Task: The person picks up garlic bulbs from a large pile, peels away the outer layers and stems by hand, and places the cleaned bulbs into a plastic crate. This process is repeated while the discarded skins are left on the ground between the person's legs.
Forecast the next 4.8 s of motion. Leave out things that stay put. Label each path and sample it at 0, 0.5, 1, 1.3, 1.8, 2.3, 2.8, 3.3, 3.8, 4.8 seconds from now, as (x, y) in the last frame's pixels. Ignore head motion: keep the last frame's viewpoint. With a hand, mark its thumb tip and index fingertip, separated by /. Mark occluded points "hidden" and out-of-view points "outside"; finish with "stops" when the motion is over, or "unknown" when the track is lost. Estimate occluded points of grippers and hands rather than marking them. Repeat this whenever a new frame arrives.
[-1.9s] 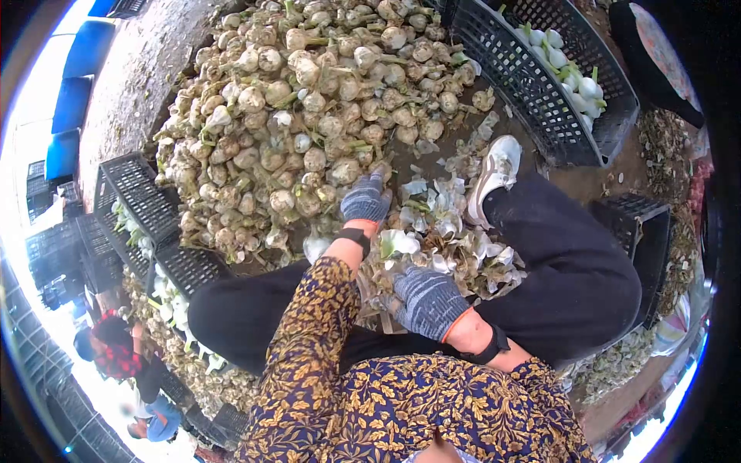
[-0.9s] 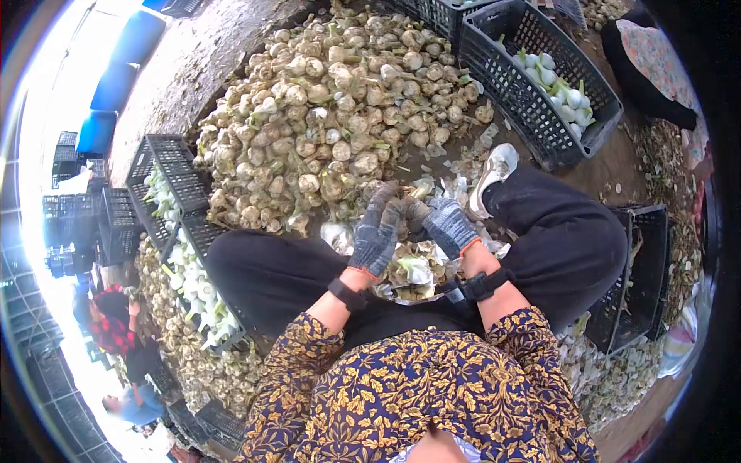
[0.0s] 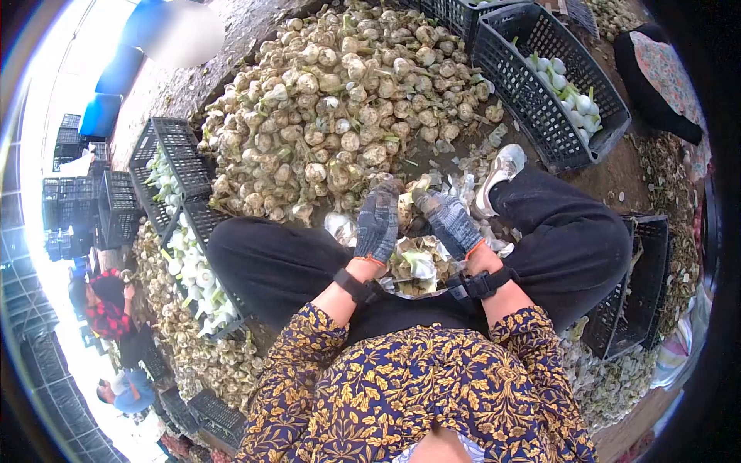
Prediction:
garlic bulb with green stem: (405, 207) (403, 210) (403, 202) (407, 202) (397, 200) (370, 186) (396, 212) (397, 215) (389, 193) hidden
left hand: (389, 198)/(392, 187) (387, 182)/(408, 194) (410, 199)/(406, 188) (404, 196)/(408, 187) (395, 186)/(408, 187) (351, 168)/(371, 168) (402, 194)/(400, 187) (399, 190)/(402, 189) (376, 177)/(387, 177) (390, 182)/(374, 181)
right hand: (420, 209)/(416, 202) (424, 202)/(427, 198) (430, 197)/(428, 192) (433, 198)/(433, 191) (431, 201)/(431, 190) (440, 200)/(436, 192) (407, 199)/(404, 219) (414, 216)/(416, 210) (448, 176)/(442, 174) (404, 253)/(413, 249)

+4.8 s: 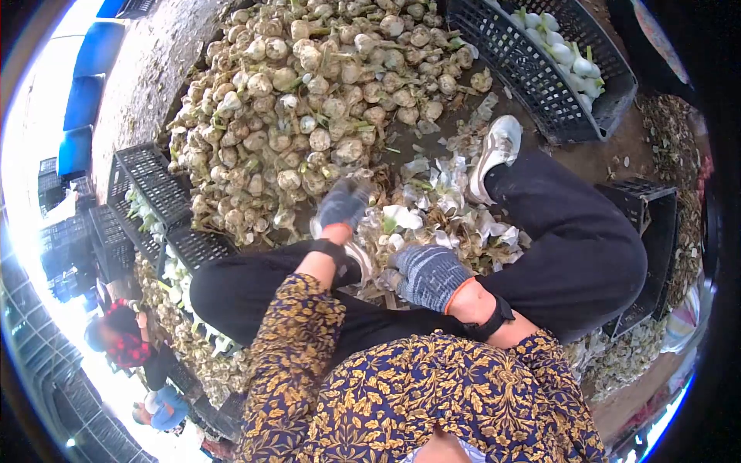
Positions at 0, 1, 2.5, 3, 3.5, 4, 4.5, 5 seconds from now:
garlic bulb with green stem: hidden (391, 223) (388, 219) (396, 219) (381, 222) (345, 226) (375, 251) (370, 241)
left hand: (368, 184)/(352, 182) (387, 206)/(384, 193) (374, 213)/(381, 206) (379, 221)/(390, 209) (365, 206)/(384, 204) (317, 201)/(341, 202) (365, 224)/(383, 214) (347, 210)/(372, 210)
right hand: (391, 278)/(401, 269) (403, 221)/(408, 207) (412, 222)/(416, 214) (418, 208)/(411, 204) (416, 203)/(410, 199) (395, 259)/(397, 232) (384, 239)/(392, 255) (402, 229)/(400, 224)

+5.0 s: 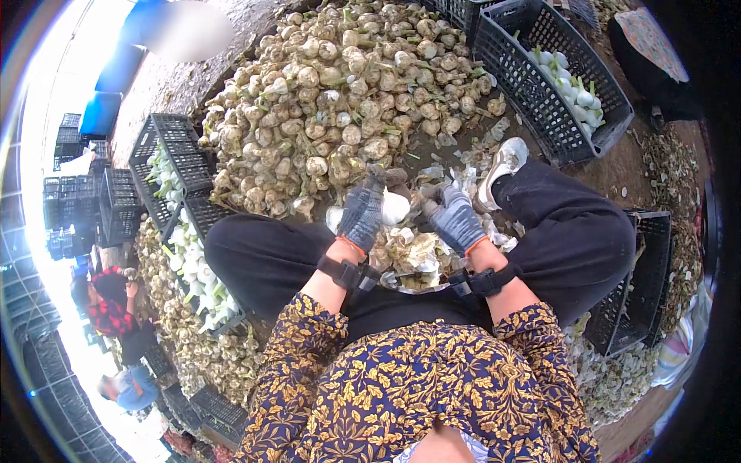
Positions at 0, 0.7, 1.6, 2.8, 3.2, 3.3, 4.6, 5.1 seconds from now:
garlic bulb with green stem: (393, 208) (398, 209) (395, 205) (382, 196) (392, 203) (393, 202) (409, 138) hidden
left hand: (380, 173)/(397, 183) (389, 182)/(397, 178) (388, 180)/(396, 176) (361, 172)/(379, 173) (380, 175)/(394, 178) (380, 174)/(393, 176) (391, 113)/(404, 119) (414, 181)/(404, 174)
right hand: (422, 202)/(419, 200) (410, 196)/(406, 209) (410, 204)/(407, 207) (411, 212)/(415, 215) (410, 205)/(405, 211) (410, 203)/(407, 206) (433, 206)/(436, 196) (411, 250)/(418, 247)

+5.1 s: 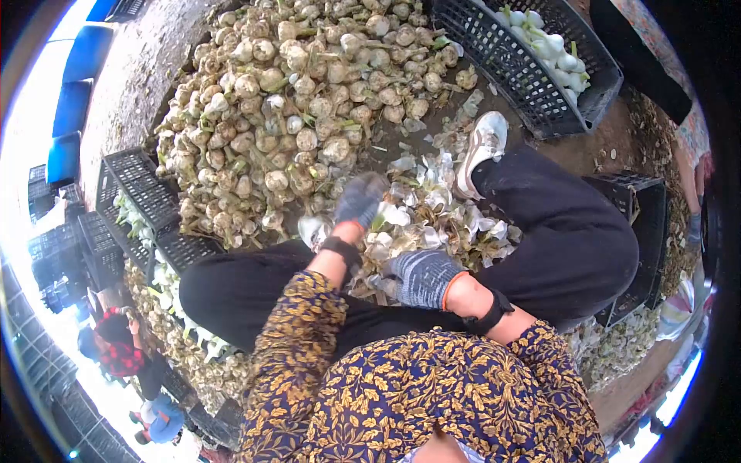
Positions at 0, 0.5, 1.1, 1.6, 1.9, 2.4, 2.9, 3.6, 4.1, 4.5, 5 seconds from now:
garlic bulb with long green stem: hidden hidden (390, 179) (391, 219) (378, 216) (385, 222) (381, 222) (389, 213) (389, 215) (379, 217) (351, 205)
left hand: (383, 184)/(371, 175) (419, 278)/(422, 249) (374, 190)/(361, 188) (386, 206)/(384, 180) (362, 203)/(362, 181) (370, 214)/(369, 195) (363, 206)/(367, 191) (366, 205)/(384, 193) (365, 202)/(397, 201) (368, 203)/(375, 193) (326, 196)/(349, 187)
right hand: (388, 275)/(397, 267) (399, 200)/(400, 190) (393, 193)/(390, 167) (397, 229)/(395, 201) (436, 182)/(410, 195) (400, 215)/(397, 208) (405, 222)/(405, 208) (412, 198)/(417, 184) (415, 196)/(405, 197) (405, 207)/(404, 194) (452, 169)/(437, 165)

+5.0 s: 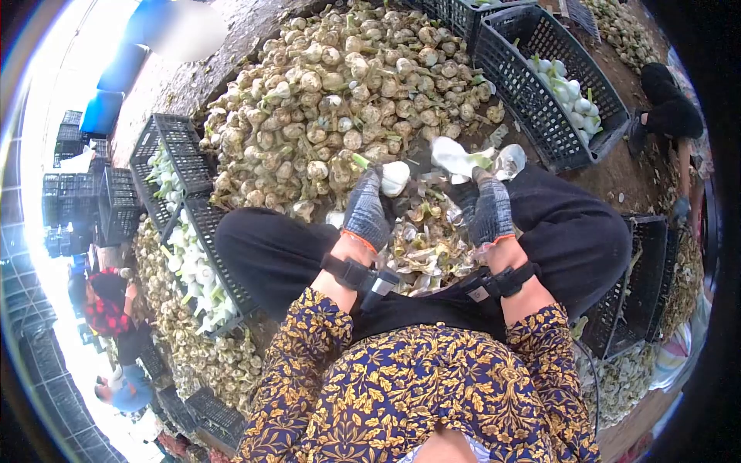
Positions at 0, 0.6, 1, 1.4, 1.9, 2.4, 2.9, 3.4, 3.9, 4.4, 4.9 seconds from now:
garlic bulb with long green stem: (394, 178) (405, 206) (405, 207) (406, 208) (409, 184) (388, 175) (414, 120) hidden hidden hidden hidden
small garlic bulb with stem: hidden hidden hidden hidden hidden hidden hidden hidden hidden (428, 204) (419, 221)
left hand: (375, 166)/(394, 164) (395, 184)/(400, 181) (395, 181)/(408, 182) (405, 186)/(412, 187) (388, 169)/(401, 166) (370, 159)/(386, 157) (393, 97)/(415, 105) (379, 140)/(384, 150) (399, 203)/(393, 197) (427, 204)/(426, 202) (413, 226)/(418, 204)
right hand: (477, 166)/(465, 163) (412, 191)/(412, 209) (418, 206)/(421, 210) (422, 208)/(428, 203) (442, 182)/(445, 165) (452, 197)/(434, 191) (421, 234)/(430, 225) (412, 261)/(419, 254) (422, 240)/(427, 233) (429, 219)/(435, 194) (436, 223)/(439, 216)

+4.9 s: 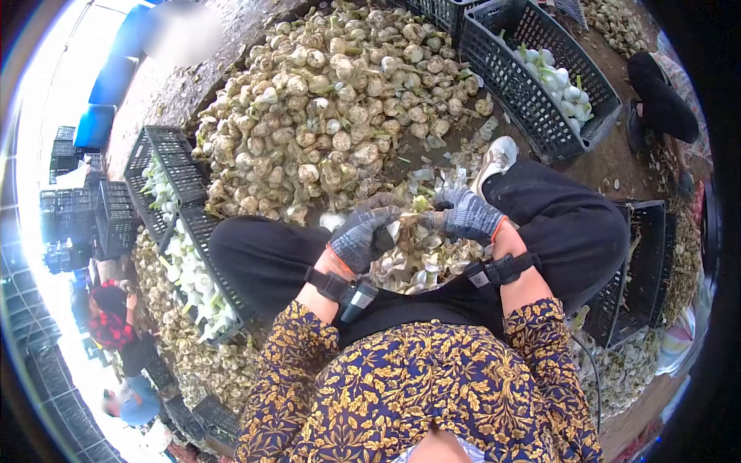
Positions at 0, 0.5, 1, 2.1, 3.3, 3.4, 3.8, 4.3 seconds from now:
small garlic bulb with stem: (408, 220) (414, 197) (403, 200) (397, 197) (407, 194) (401, 196) (376, 181) (394, 207)
left hand: (402, 225)/(405, 202) (402, 202)/(401, 190) (398, 197)/(394, 189) (373, 181)/(389, 177) (396, 185)/(408, 185) (401, 185)/(398, 180) (356, 168)/(379, 170) (383, 178)/(401, 172)
right hand: (425, 220)/(429, 213) (438, 184)/(439, 182) (434, 205)/(438, 196) (419, 203)/(415, 190) (433, 187)/(430, 186) (424, 190)/(425, 180) (438, 175)/(440, 176) (397, 194)/(403, 210)

